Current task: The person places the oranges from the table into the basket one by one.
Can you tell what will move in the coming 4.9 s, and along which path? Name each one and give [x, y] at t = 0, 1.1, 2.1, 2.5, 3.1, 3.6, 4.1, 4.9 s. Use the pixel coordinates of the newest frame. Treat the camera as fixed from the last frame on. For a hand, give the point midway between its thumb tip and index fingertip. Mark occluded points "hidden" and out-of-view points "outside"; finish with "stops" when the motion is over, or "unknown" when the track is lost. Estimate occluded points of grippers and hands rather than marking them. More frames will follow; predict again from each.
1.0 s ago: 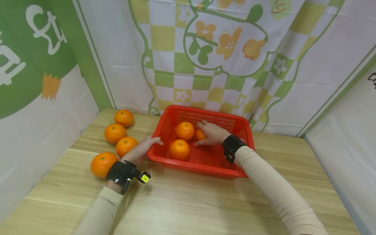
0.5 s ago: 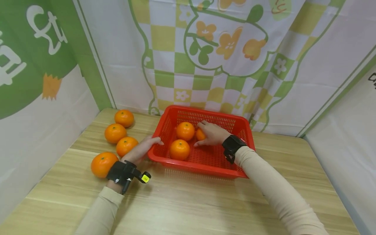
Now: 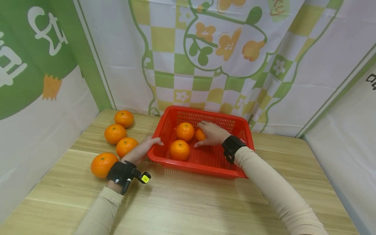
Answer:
left hand: [160, 141] [158, 136] [153, 127] [149, 123] [134, 129] [114, 142] [110, 154] [117, 157]
right hand: [190, 137] [190, 133] [201, 129] [212, 127] [231, 125] [241, 125] [240, 131] [234, 141]

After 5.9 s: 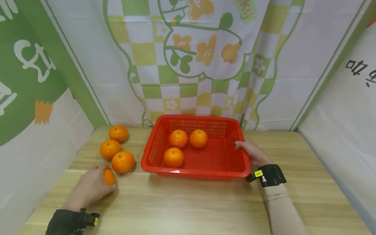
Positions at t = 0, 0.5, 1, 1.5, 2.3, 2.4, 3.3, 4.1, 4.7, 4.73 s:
orange: [103, 178] [104, 177] [104, 177] [106, 174] [114, 166] [115, 165] [127, 158] [140, 155] [148, 153] [149, 153]
left hand: [110, 175] [111, 176] [110, 174] [113, 172] [122, 164] [122, 163] [133, 157] [146, 154] [154, 152] [154, 152]

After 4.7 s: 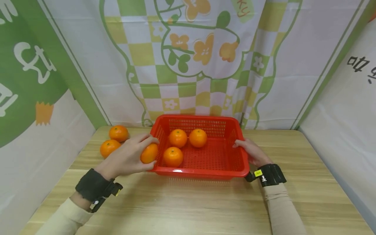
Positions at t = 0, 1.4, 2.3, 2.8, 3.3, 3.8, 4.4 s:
orange: [147, 153] [162, 145] [177, 144] [179, 140] [180, 137] [182, 136] [191, 140]
left hand: [153, 151] [167, 146] [180, 145] [182, 142] [184, 139] [185, 138] [194, 144]

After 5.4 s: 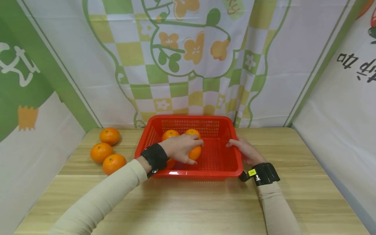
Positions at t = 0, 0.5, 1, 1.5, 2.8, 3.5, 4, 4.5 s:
orange: [193, 150] [193, 153] [192, 157] [192, 158] [191, 158] stops
left hand: [194, 155] [195, 157] [193, 160] [194, 162] [193, 163] [190, 159] [186, 157] [183, 152]

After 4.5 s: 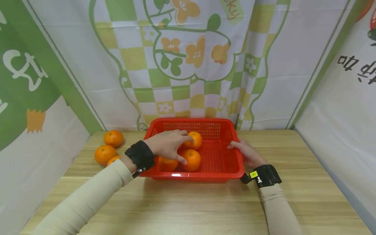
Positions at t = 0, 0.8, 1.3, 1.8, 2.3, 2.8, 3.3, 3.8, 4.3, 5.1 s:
left hand: [184, 153] [170, 142] [159, 138] [151, 140] [145, 141] [141, 143] [134, 144] [131, 150] [130, 154] [127, 162]

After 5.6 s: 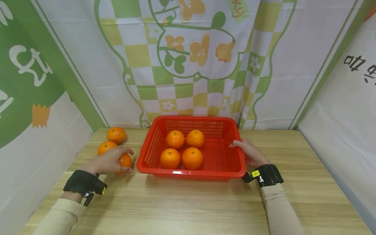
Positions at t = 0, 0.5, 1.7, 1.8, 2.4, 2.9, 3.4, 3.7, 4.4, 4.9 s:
orange: [121, 163] [121, 163] [122, 163] [122, 163] [123, 163] [122, 163] [122, 160] [123, 158] [121, 151] [121, 145]
left hand: [129, 161] [130, 163] [130, 163] [129, 163] [130, 164] [130, 164] [130, 162] [130, 159] [129, 151] [129, 146]

